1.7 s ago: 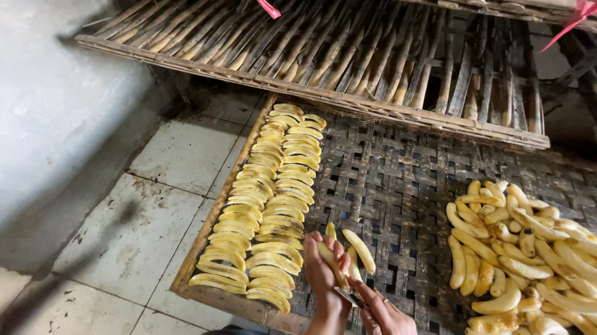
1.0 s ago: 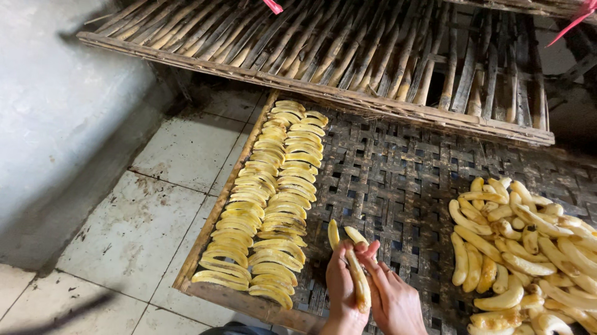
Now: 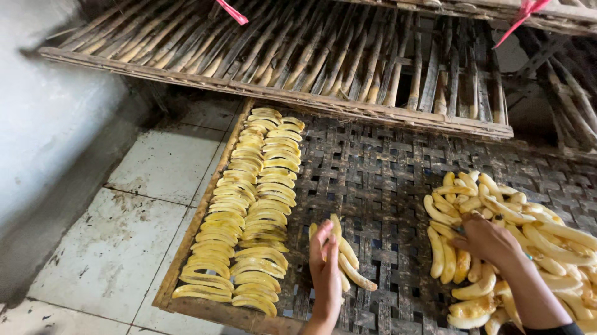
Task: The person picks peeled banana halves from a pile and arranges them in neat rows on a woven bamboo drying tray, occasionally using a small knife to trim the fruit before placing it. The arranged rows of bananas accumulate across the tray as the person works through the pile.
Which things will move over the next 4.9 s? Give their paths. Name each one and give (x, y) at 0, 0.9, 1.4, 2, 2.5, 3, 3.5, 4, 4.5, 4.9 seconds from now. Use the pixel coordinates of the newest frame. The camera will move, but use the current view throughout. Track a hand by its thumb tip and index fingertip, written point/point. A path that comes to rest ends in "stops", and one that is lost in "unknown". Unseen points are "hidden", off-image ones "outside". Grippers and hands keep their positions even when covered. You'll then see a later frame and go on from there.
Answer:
small knife with teal handle: (508, 244) (365, 271) (342, 301) (358, 278) (372, 258) (482, 231) (460, 232) (357, 256) (331, 302) (327, 297)
peeled banana with orange end: hidden (326, 260) (315, 265) (331, 270) (344, 274) hidden hidden hidden hidden hidden
pale curved peeled banana: (438, 214) (438, 214) (438, 214) (438, 214) (438, 214) (438, 214) (435, 212) (327, 266) (303, 259) (302, 261)
left hand: (331, 240)/(330, 225) (292, 236)/(306, 220) (280, 239)/(298, 225) (303, 241)/(316, 234) (323, 246)/(341, 238) (343, 239)/(325, 218) (330, 238)/(330, 230) (307, 233)/(329, 219) (266, 243)/(282, 232) (268, 239)/(285, 237)
right hand: (452, 242)/(467, 231) (355, 281)/(352, 292) (354, 306)/(348, 283) (353, 290)/(347, 262) (352, 251)/(351, 233) (446, 217)/(448, 205) (440, 223)/(438, 205) (340, 258)/(337, 244) (344, 307)/(335, 280) (336, 299)/(329, 274)

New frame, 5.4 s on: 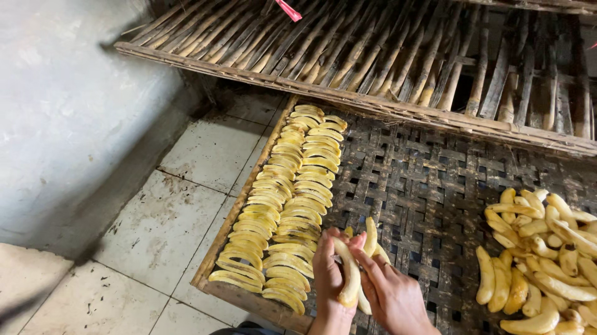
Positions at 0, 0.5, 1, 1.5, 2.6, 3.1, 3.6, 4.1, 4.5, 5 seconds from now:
small knife with teal handle: (384, 279) (410, 253) (411, 252) (411, 252) (365, 309) (397, 287) (431, 263) (434, 258) (436, 253) (375, 306)
pale curved peeled banana: (350, 273) (364, 275) hidden hidden hidden hidden hidden hidden hidden hidden
slender yellow peeled banana: (486, 275) (486, 275) (482, 276) (400, 275) (339, 266) (364, 282) (373, 279) (387, 279) (389, 277) (391, 275)
pale thin peeled banana: hidden hidden hidden hidden hidden hidden hidden hidden (441, 245) (351, 267)
left hand: (324, 233)/(338, 235) (354, 241)/(364, 233) (350, 235)/(354, 224) (362, 237)/(375, 231) (309, 236)/(321, 233) (338, 242)/(352, 244) (355, 247)/(370, 242) (374, 241)/(366, 220) (378, 243)/(389, 236) (319, 241)/(340, 241)
right hand: (362, 276)/(360, 248) (389, 245)/(389, 221) (475, 268)/(492, 255) (391, 257)/(398, 241) (379, 312)/(373, 288) (382, 288)/(376, 262) (401, 249)/(404, 230) (562, 237)/(567, 233) (434, 261)/(431, 246) (380, 311)/(383, 283)

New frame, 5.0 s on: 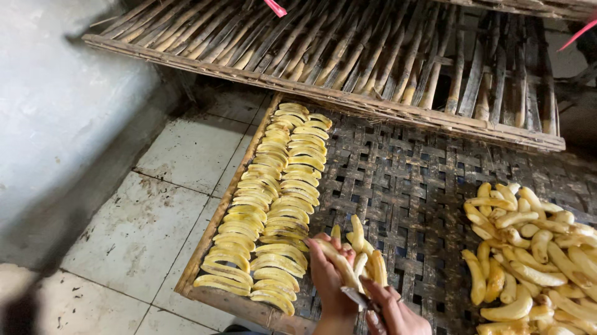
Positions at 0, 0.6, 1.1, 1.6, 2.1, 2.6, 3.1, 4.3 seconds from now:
small knife with teal handle: (364, 301) (357, 308) (409, 277) (458, 248) (506, 219) (484, 225) (463, 232) hidden
pale thin peeled banana: (340, 264) (333, 271) (347, 278) (363, 279) hidden hidden hidden hidden
yellow peeled banana: hidden hidden hidden hidden hidden hidden (473, 228) (345, 274)
left hand: (307, 239)/(327, 239) (291, 242)/(310, 240) (311, 243)/(328, 245) (345, 244)/(363, 239) (360, 235)/(348, 210) (380, 244)/(371, 225) (373, 242)/(370, 233) (315, 238)/(332, 243)
right hand: (368, 306)/(370, 279) (371, 312)/(363, 287) (364, 293)/(359, 263) (373, 268)/(371, 246) (475, 213)/(501, 204) (504, 236)/(518, 235) (461, 241)/(471, 239) (366, 293)/(361, 265)

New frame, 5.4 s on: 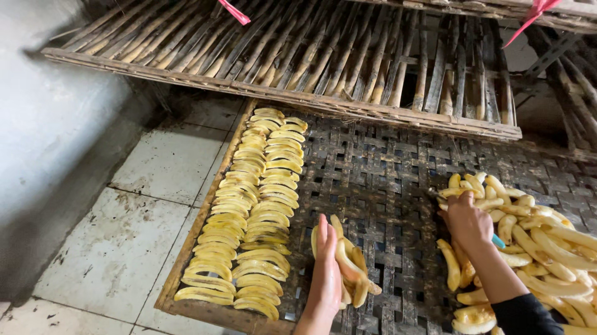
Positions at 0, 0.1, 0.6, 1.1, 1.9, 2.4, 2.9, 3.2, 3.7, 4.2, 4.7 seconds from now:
small knife with teal handle: (468, 221) (463, 219) hidden hidden hidden hidden (413, 253) (399, 258) (377, 266) (355, 273) (348, 318)
short peeled banana: hidden hidden (445, 212) (322, 262) (324, 270) (337, 274) (349, 264) (342, 267) hidden hidden hidden
long peeled banana: hidden hidden hidden hidden hidden hidden hidden hidden (571, 239) (328, 260) (316, 270)
left hand: (328, 231)/(322, 215) (332, 233)/(326, 215) (336, 234)/(339, 224) (297, 227)/(312, 234) (294, 236)/(309, 247) (319, 237)/(329, 247) (324, 238)/(349, 232) (315, 237)/(321, 217) (331, 238)/(311, 209) (307, 239)/(313, 219) (285, 240)/(296, 222)
right hand: (440, 212)/(455, 202) (451, 214)/(455, 206) (438, 223)/(437, 214) (360, 296)/(360, 261) (347, 297)/(341, 271) (350, 277)/(343, 251) (384, 244)/(382, 222) (520, 211)/(538, 220) (537, 244)/(560, 237) (342, 269)/(342, 284) (351, 319)/(341, 289)

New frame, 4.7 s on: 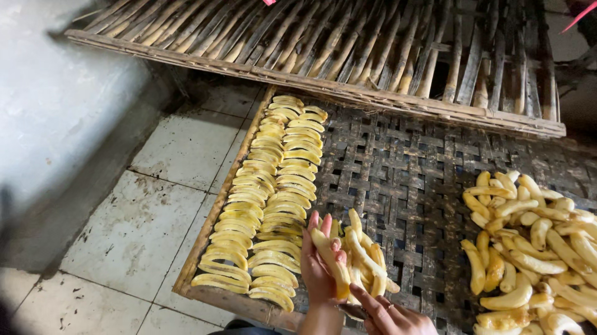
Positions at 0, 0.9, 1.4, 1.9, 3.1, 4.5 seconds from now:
small knife with teal handle: (364, 314) (396, 296) (392, 274) (419, 258) (414, 291) (400, 283)
long peeled banana: (333, 263) (342, 267) (355, 276) (367, 273) hidden hidden
orange-tinged peeled banana: hidden hidden hidden hidden (384, 259) (359, 276)
left hand: (302, 232)/(313, 214) (316, 230)/(328, 224) (329, 238)/(342, 235) (346, 244)/(362, 235) (358, 239)/(363, 215) (330, 239)/(345, 231)
right hand: (367, 315)/(357, 285) (364, 293)/(357, 264) (364, 275)/(356, 246) (382, 244)/(382, 222) (400, 260)/(391, 270) (374, 281)/(366, 252)

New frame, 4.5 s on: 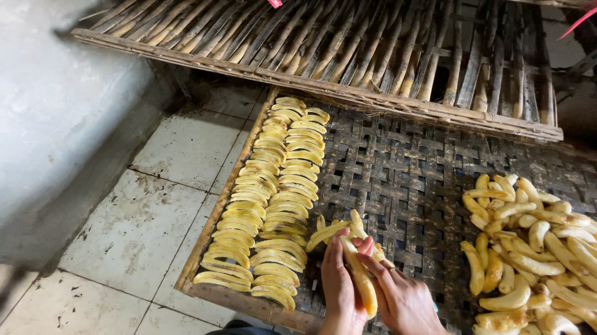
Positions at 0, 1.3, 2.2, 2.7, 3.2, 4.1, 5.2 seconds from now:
small knife with teal handle: (401, 283) hidden (362, 300) (399, 281) (478, 267) hidden (368, 316)
pale peeled banana: hidden hidden (339, 264) (355, 268) (372, 276) hidden hidden
thick peeled banana: hidden hidden hidden hidden hidden (580, 259) (335, 271)
left hand: (331, 239)/(346, 231) (378, 240)/(370, 223) (306, 233)/(323, 234) (328, 236)/(345, 239) (364, 245)/(372, 235) (398, 258)/(402, 249) (294, 247)/(312, 235)
right hand: (375, 281)/(367, 252) (525, 232)/(535, 227) (368, 302)/(363, 272) (371, 279)/(367, 253) (424, 242)/(426, 223) (561, 266)/(579, 271) (371, 316)/(366, 287)

